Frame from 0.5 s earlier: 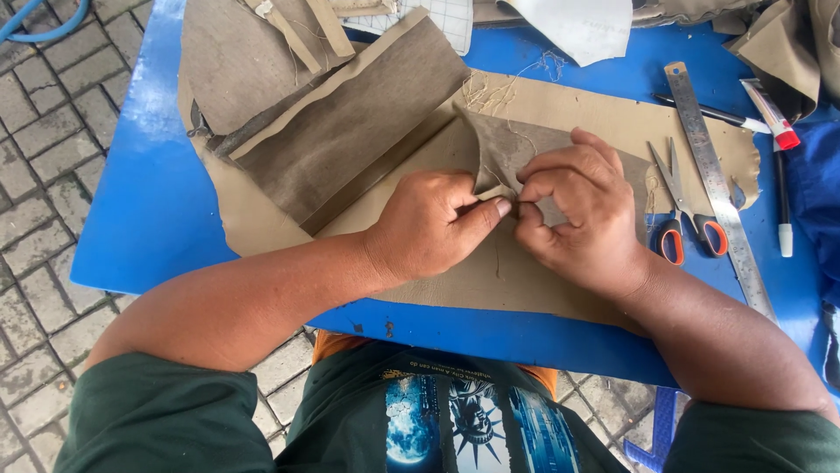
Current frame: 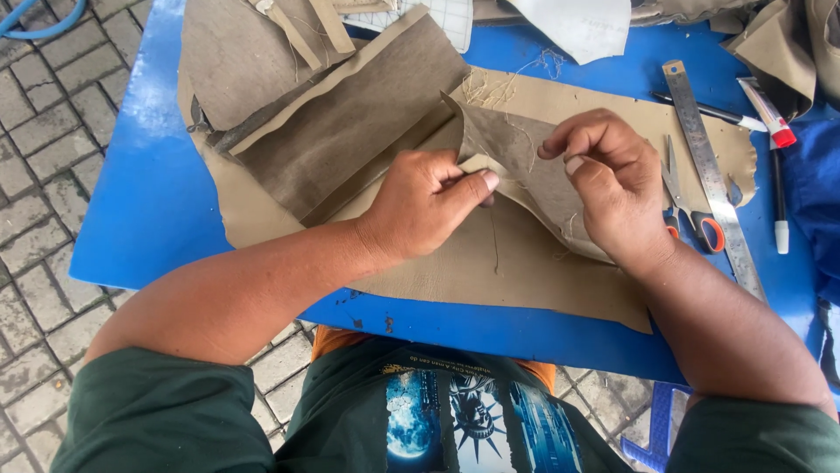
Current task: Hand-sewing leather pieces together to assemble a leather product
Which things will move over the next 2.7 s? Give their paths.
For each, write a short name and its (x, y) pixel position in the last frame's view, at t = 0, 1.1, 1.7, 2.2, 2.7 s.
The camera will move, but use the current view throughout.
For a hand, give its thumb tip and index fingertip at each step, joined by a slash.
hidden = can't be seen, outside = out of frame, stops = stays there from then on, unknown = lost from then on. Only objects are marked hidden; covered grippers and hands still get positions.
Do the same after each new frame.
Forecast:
small tan leather piece with grey-brown suede back: (532, 177) (529, 157) (518, 196) (525, 167) (529, 165)
left hand: (489, 173)/(483, 203) (491, 159)/(473, 192) (499, 187)/(486, 192) (491, 185)/(465, 202) (492, 209)/(476, 215)
right hand: (576, 158)/(573, 164) (494, 208)/(527, 177) (519, 197)/(513, 162) (512, 186)/(512, 180) (518, 194)/(516, 204)

